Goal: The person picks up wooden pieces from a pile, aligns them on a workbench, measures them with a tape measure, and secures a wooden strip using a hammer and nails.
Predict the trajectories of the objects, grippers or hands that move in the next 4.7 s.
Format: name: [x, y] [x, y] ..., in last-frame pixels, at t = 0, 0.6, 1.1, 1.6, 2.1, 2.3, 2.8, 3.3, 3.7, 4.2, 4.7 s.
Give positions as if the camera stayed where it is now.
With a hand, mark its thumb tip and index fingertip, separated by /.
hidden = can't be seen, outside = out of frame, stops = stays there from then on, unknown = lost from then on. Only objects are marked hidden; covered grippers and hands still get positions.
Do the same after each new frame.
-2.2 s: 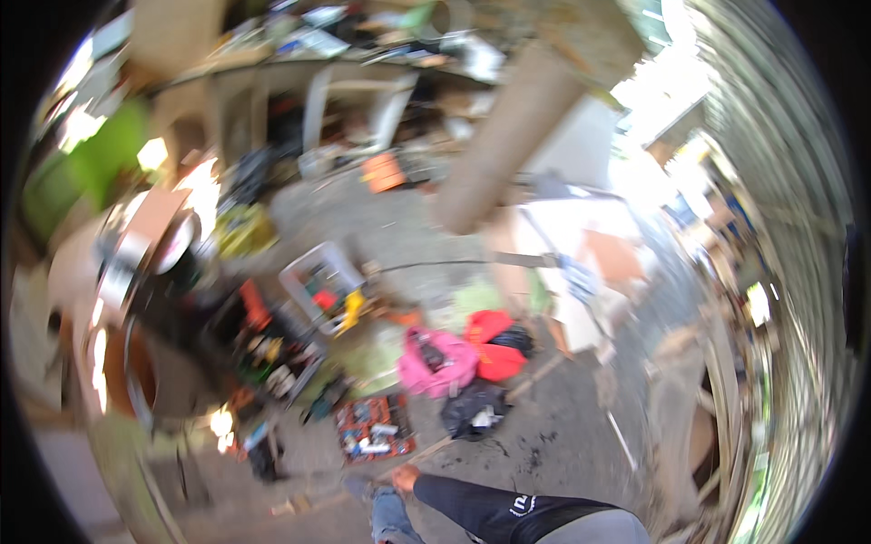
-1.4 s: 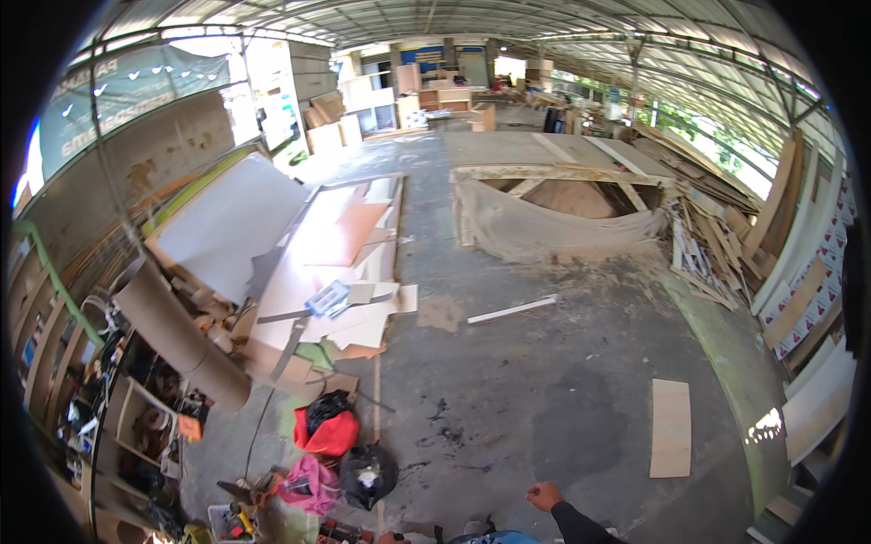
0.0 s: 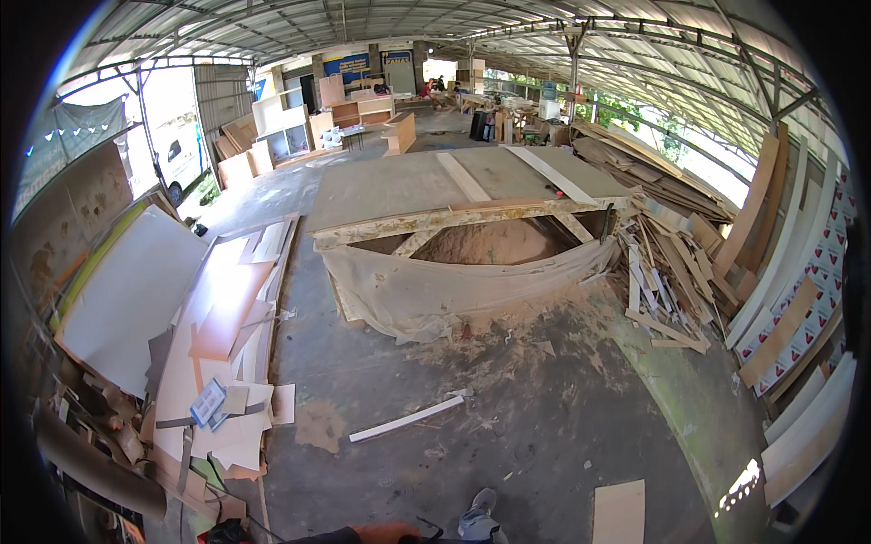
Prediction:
claw hammer with red and black handle: [554, 190] [554, 190] [554, 190] [554, 190] [554, 190] [554, 190] [554, 190] [551, 198] [555, 197] [512, 185] [485, 196]
black tape measure: hidden hidden hidden [482, 282] [499, 234] [491, 226] [464, 223] [444, 242] [460, 239] [468, 207] [470, 206]
left hand: outside [467, 447]/[470, 443] [463, 342]/[464, 343] [489, 285]/[484, 289] [508, 234]/[505, 240] [499, 226]/[497, 229] [466, 219]/[468, 221] [435, 234]/[436, 237] [453, 231]/[453, 236] [474, 204]/[470, 208] [474, 205]/[470, 205]
right hand: outside [554, 492]/[552, 485] [544, 399]/[543, 395] [547, 234]/[541, 225] [547, 126]/[545, 118] [541, 132]/[539, 131] [545, 209]/[544, 210] [553, 209]/[559, 205] [553, 204]/[557, 208] [516, 196]/[511, 199] [485, 205]/[483, 209]

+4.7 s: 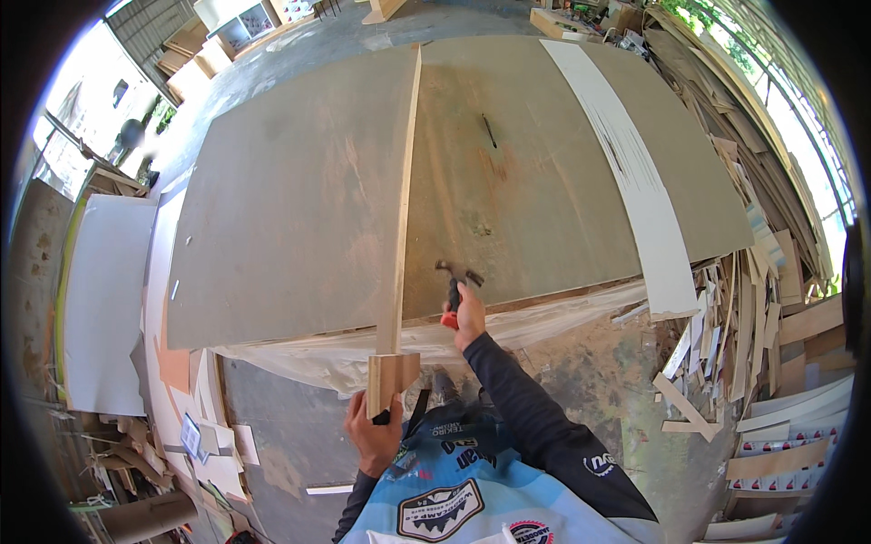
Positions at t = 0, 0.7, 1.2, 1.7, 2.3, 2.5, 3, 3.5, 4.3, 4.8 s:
claw hammer with red and black handle: [455, 291] [442, 233] [449, 225] [406, 201] [390, 203] [409, 191] [415, 284] [513, 346] [567, 386] [533, 360]
T-shaped wooden saw fence: [404, 211] [387, 216] [367, 251] [357, 252] [330, 249] [346, 235] [362, 200] [402, 202] [432, 227] [412, 221]
black tape measure: [381, 416] [376, 423] hidden hidden hidden hidden hidden hidden [367, 419] [330, 401]
left hand: [396, 397]/[385, 395] [391, 406]/[387, 406] [357, 473]/[349, 472] [344, 501]/[336, 501] [352, 522]/[345, 523] [354, 525]/[345, 526] [413, 409]/[398, 407] [480, 398]/[471, 381] [365, 398]/[361, 396] [325, 381]/[312, 377]
right hand: [460, 284]/[452, 295] [437, 224]/[429, 235] [455, 220]/[448, 230] [411, 195]/[406, 205] [395, 197]/[392, 208] [413, 189]/[408, 198] [422, 301]/[422, 297] [501, 384]/[521, 360] [558, 395]/[571, 393] [526, 367]/[537, 368]

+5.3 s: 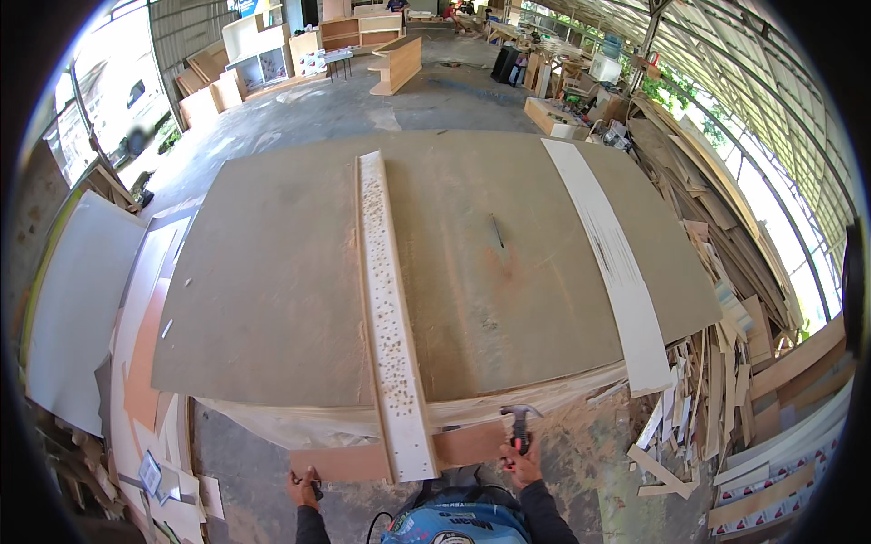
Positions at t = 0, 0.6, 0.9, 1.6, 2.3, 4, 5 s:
claw hammer with red and black handle: [520, 432] [537, 430] [521, 418] [526, 409] [561, 376] [538, 342] [538, 342]
T-shaped wooden saw fence: [389, 320] [426, 309] [406, 302] [370, 297] [391, 269] [360, 271] [360, 271]
black tape measure: [316, 488] [337, 482] [315, 471] [298, 468] hidden [457, 444] [464, 486]
left hand: [311, 469]/[300, 465] [332, 462]/[318, 459] [307, 449]/[289, 448] [283, 447]/[267, 454] [420, 417]/[371, 417] [476, 444]/[470, 441] [483, 491]/[479, 488]
right hand: [503, 447]/[518, 435] [527, 445]/[541, 434] [502, 431]/[517, 426] [509, 429]/[516, 422] [542, 392]/[551, 378] [628, 350]/[641, 358] [606, 342]/[621, 343]

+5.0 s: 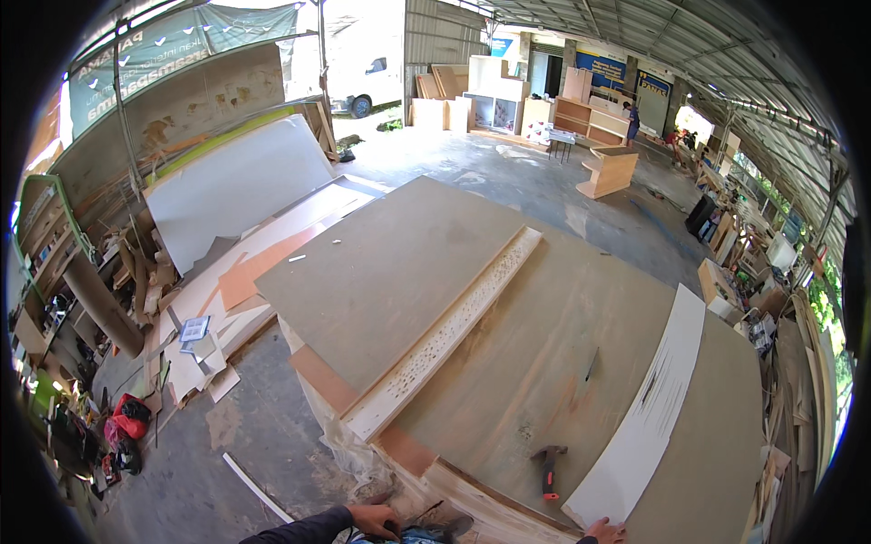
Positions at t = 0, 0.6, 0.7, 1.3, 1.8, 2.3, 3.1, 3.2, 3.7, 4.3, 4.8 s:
black tape measure: [389, 526] [302, 534] [286, 536] [237, 491] hidden hidden [231, 294] [240, 283] hidden hidden hidden
left hand: [397, 541]/[398, 539] outside outside [243, 491]/[249, 496] [210, 488]/[207, 497] [198, 429]/[195, 438] [241, 289]/[238, 294] [251, 279]/[247, 284] [281, 255]/[276, 259] [361, 195]/[356, 201] [380, 192]/[376, 197]
right hand: [611, 519]/[623, 528] [389, 528]/[400, 523] [357, 530]/[361, 525] [282, 473]/[287, 471] [235, 397]/[238, 396] [222, 345]/[227, 345] [275, 279]/[280, 282] [286, 268]/[290, 270] [348, 219]/[351, 221] [409, 215]/[410, 217] [454, 167]/[454, 168]

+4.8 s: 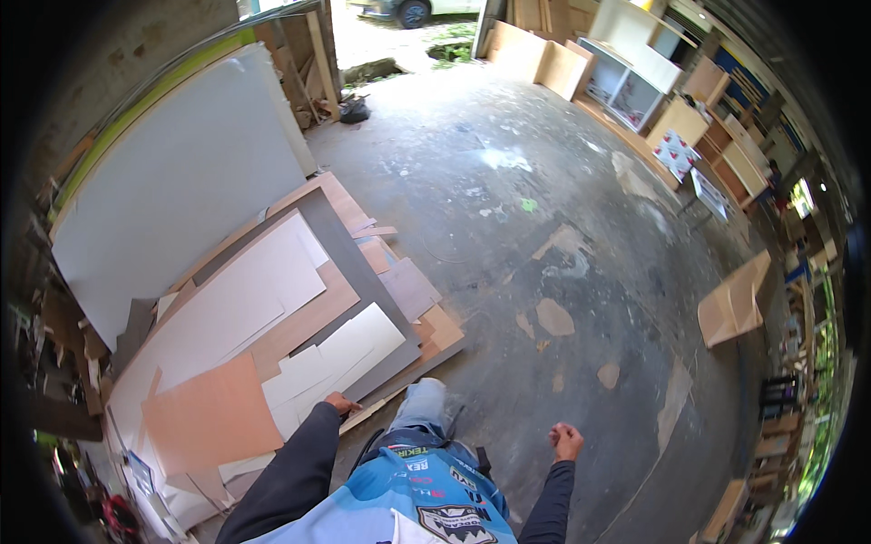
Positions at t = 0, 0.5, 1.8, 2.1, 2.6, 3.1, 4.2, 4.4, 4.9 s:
black tape measure: hidden hidden hidden [395, 199] [376, 204] [354, 219] hidden hidden hidden
long white laminate sheet: [218, 313] [218, 313] [218, 313] [218, 313] [218, 313] [218, 313] [232, 285] stops
long white laminate sheet: [283, 265] [283, 265] [283, 265] [283, 265] [283, 265] [291, 273] [296, 243] [298, 248] [300, 249]
left hand: [360, 407]/[351, 409] [432, 298]/[424, 307] [379, 200]/[386, 202] [379, 201]/[386, 201] [367, 212]/[370, 210] [344, 226]/[346, 226] [335, 248]/[336, 270] stops
right hand: [559, 424]/[557, 424] [565, 283]/[565, 285] [363, 133]/[364, 135] [349, 170]/[351, 172] [318, 213]/[318, 214] [292, 256]/[287, 251] [297, 223]/[300, 221] [281, 228]/[281, 225] [258, 255]/[252, 245]

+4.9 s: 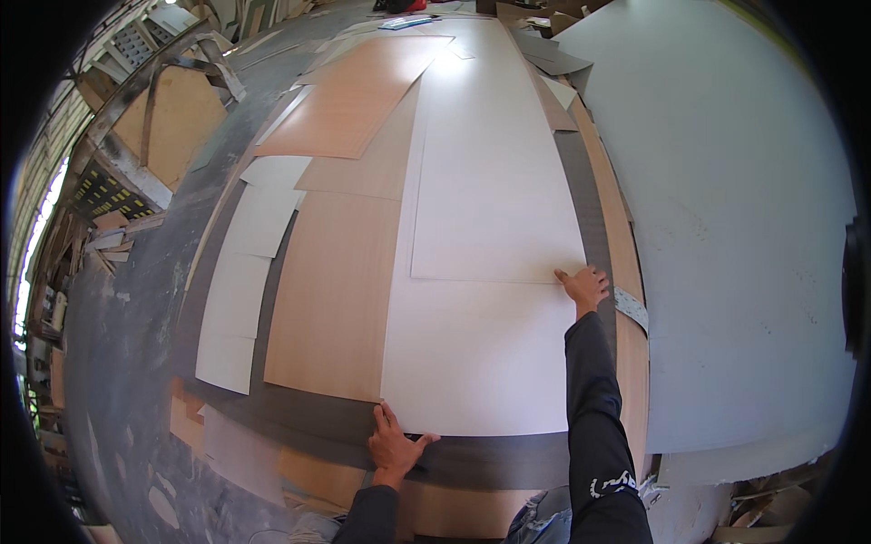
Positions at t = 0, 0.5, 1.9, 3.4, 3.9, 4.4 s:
long white laminate sheet: [490, 177] [483, 194] [484, 237] [532, 174] stops
long white laminate sheet: [476, 360] [483, 381] hidden hidden hidden hidden
left hand: [438, 436]/[380, 403] [441, 425]/[378, 397] [428, 398]/[374, 384] [388, 502]/[378, 498] outside unknown
right hand: [564, 271]/[593, 269] [567, 318]/[570, 308] [565, 372]/[584, 370] [602, 510]/[610, 510] outside outside

